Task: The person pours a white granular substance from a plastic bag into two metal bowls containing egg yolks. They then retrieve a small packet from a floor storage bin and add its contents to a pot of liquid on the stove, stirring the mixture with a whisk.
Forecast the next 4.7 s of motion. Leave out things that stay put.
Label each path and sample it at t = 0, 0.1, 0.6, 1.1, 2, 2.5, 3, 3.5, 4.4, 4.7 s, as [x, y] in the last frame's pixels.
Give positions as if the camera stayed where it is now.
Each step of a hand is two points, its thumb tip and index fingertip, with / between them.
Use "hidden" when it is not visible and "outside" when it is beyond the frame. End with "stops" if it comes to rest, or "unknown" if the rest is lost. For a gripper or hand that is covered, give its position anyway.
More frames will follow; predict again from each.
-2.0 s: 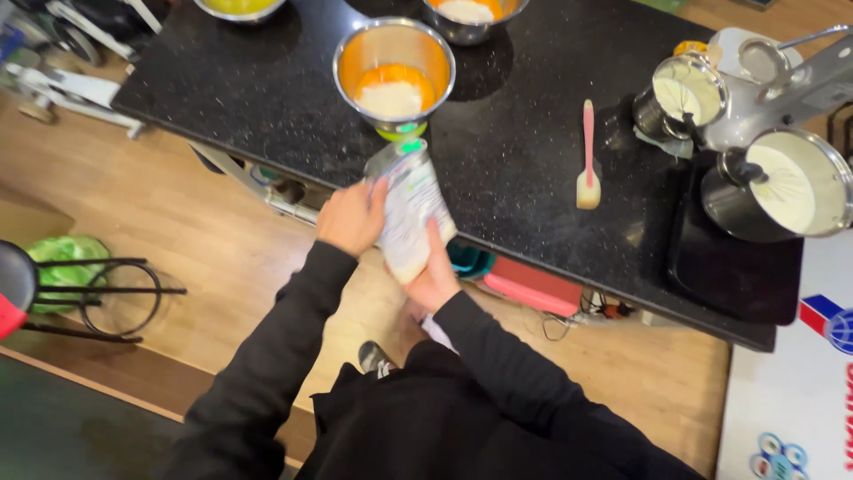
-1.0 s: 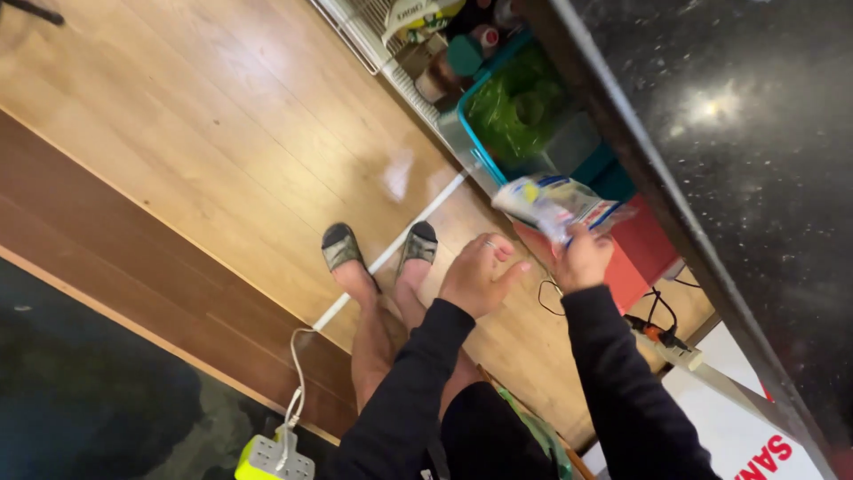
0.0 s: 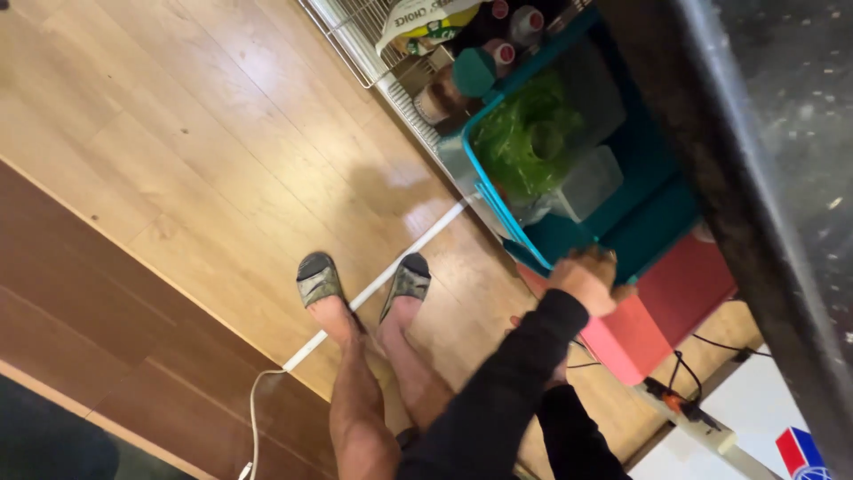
teal storage bin lid: [633, 233] [636, 219] [644, 230] [649, 193] [578, 116] [611, 216] hidden hidden hidden hidden
left hand: [630, 288]/[610, 260] [619, 298]/[612, 262] [679, 310]/[679, 259] [649, 218]/[637, 196] [491, 137]/[470, 112] [529, 326]/[494, 281] unknown
right hand: [524, 273]/[531, 260] [527, 263]/[532, 251] [567, 268]/[566, 264] [569, 253]/[562, 253] [566, 240]/[549, 251] [471, 332]/[467, 334] outside outside outside outside

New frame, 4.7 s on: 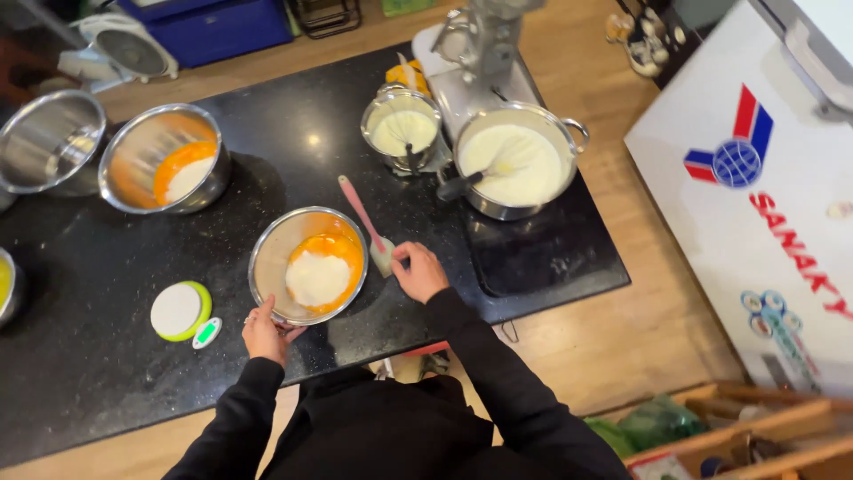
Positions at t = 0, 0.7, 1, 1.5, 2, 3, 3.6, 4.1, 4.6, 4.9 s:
larger steel bowl of yolks and sugar: [163, 159] [163, 159] [163, 159] [163, 159] [163, 159] [159, 237] [161, 277] stops
green and white kitchen scale: [183, 313] [182, 319] [184, 304] [263, 194] [271, 167] stops
small black-handled whisk: [407, 147] [407, 147] [407, 147] [407, 147] [407, 147] [399, 138] [400, 129] [411, 125] [412, 119] [397, 120]
left hand: [269, 296]/[269, 315] [241, 327]/[178, 342] [223, 322]/[174, 322] [289, 224]/[254, 195] [228, 200]/[230, 211] [162, 290]/[159, 290] [171, 334]/[162, 334] [173, 340]/[166, 338] [182, 339]/[205, 343] [205, 329]/[242, 327]
right hand: [392, 262]/[395, 257] [374, 217]/[383, 214] [391, 213]/[395, 211] [420, 247]/[424, 248] [435, 253]/[445, 255] [419, 134]/[405, 134] [413, 118]/[404, 126] [423, 111]/[423, 115] [424, 101]/[429, 108] [400, 110]/[396, 119]

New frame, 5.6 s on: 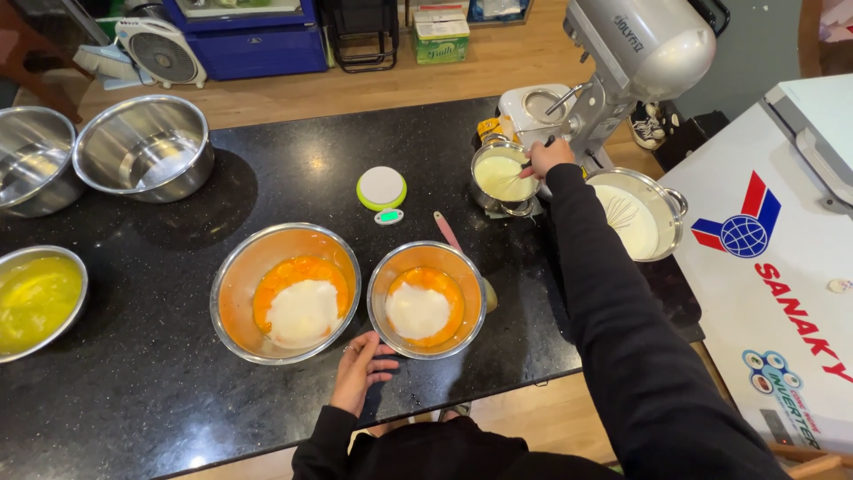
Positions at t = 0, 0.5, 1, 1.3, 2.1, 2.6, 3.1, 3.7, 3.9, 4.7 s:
small black-handled whisk: [528, 163] [516, 163] [524, 173] [526, 175] [533, 164] [518, 162] [526, 178] [551, 239] [527, 193] [445, 293]
left hand: [375, 337]/[379, 335] [379, 335]/[383, 334] [380, 333]/[379, 331] [380, 334]/[378, 332] [387, 339]/[385, 337] [386, 339]/[386, 338] [383, 337]/[380, 338] [398, 340]/[382, 334] [403, 348]/[386, 344] [350, 381]/[347, 376]
right hand: [539, 149]/[527, 158] [513, 139]/[510, 160] [531, 168]/[517, 175] [533, 163]/[535, 169] [539, 149]/[569, 142] [520, 149]/[520, 155] [540, 168]/[544, 174] [556, 227]/[548, 227] [533, 193]/[534, 192] [470, 280]/[452, 298]

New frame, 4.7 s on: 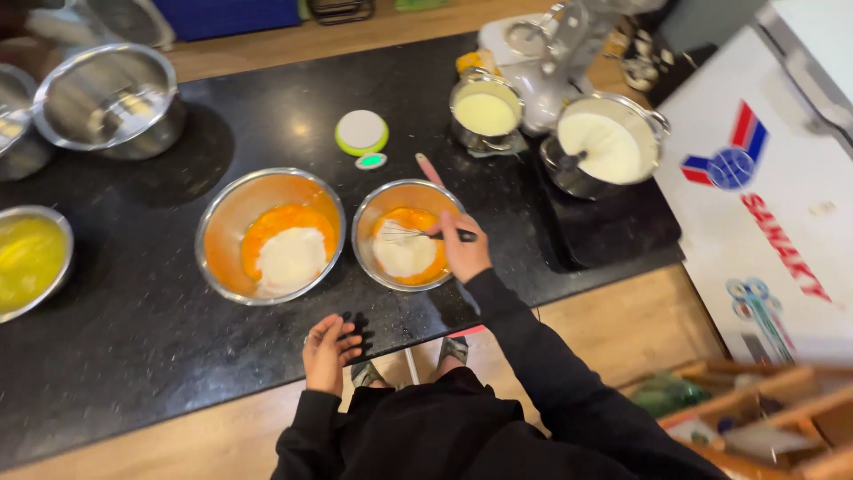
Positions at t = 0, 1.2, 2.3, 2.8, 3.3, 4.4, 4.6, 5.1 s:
small black-handled whisk: [426, 235] [447, 233] stops
large black-handled whisk: [584, 155] [650, 158] [653, 150] [629, 138] stops
left hand: [338, 321]/[336, 318] [343, 338]/[339, 342] [370, 323]/[364, 326] [377, 316]/[372, 319] [368, 340]/[366, 342] stops
right hand: [446, 214]/[431, 234] [684, 150]/[680, 155] [697, 130]/[692, 145] [614, 151]/[619, 157] [588, 159]/[585, 163] [595, 140]/[599, 133] [611, 138]/[612, 141] [580, 166]/[579, 168]

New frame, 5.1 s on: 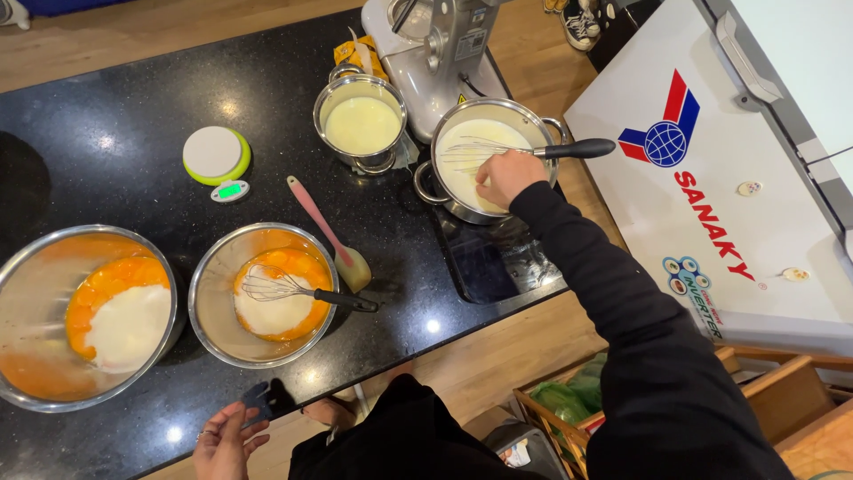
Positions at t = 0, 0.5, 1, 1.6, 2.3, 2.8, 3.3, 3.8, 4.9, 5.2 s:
beige paper tissue: hidden hidden hidden hidden hidden hidden hidden hidden [459, 65] [487, 199]
left hand: [240, 406]/[239, 408] [241, 404]/[239, 407] [250, 399]/[250, 400] [403, 362]/[421, 362] [430, 419]/[428, 423] [446, 412]/[442, 410] [517, 409]/[511, 405] [426, 97]/[417, 94] [449, 96]/[457, 100] [499, 199]/[504, 195]
right hand: [479, 185]/[480, 185] [486, 161]/[489, 160] [482, 168]/[486, 168] [530, 313]/[539, 309] [501, 466]/[509, 473] [501, 476]/outside [628, 445]/[632, 438] [816, 297]/[810, 283] [521, 196]/[530, 156] [475, 204]/[486, 214]

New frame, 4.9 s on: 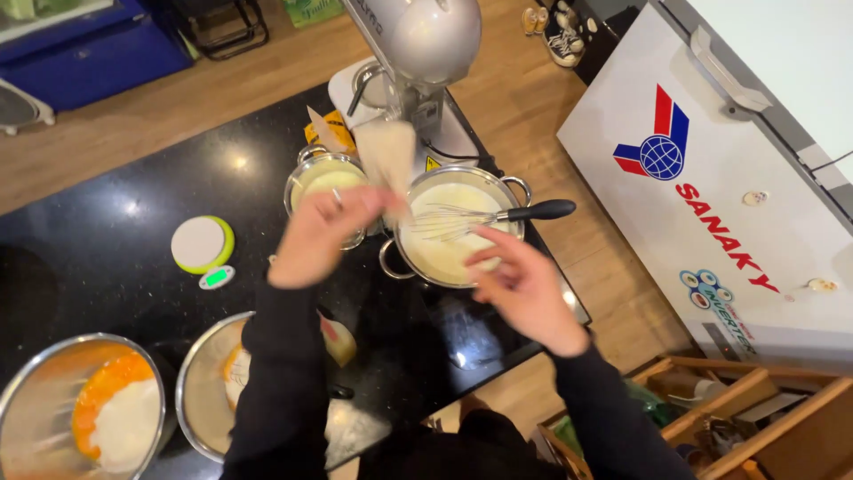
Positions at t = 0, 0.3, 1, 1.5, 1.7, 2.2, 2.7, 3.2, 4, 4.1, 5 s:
large black-handled whisk: [496, 216] [496, 216] [496, 216] [496, 216] [496, 216] [496, 216] [496, 216] [496, 207] [507, 220] [503, 232] [489, 229]
beige paper tissue: [386, 160] [437, 284] [439, 313] [436, 302] [432, 309] [422, 312] [363, 304] [384, 300] [394, 242] [386, 256] [356, 307]
left hand: [380, 192]/[392, 191] [441, 291]/[448, 285] [437, 321]/[423, 274] [407, 304]/[437, 267] [429, 310]/[434, 291] [417, 313]/[425, 313] [335, 301]/[355, 301] [367, 286]/[378, 268] [400, 237]/[392, 224] [390, 248]/[380, 235] [362, 299]/[349, 290]
right hand: [475, 272]/[480, 229] [430, 285]/[446, 290] [441, 287]/[459, 303] [427, 297]/[463, 321] [422, 301]/[460, 326] [420, 312]/[426, 316] [483, 248]/[483, 212] [520, 216]/[524, 197] [534, 224]/[528, 208] [529, 232]/[526, 214] [513, 217]/[513, 206]

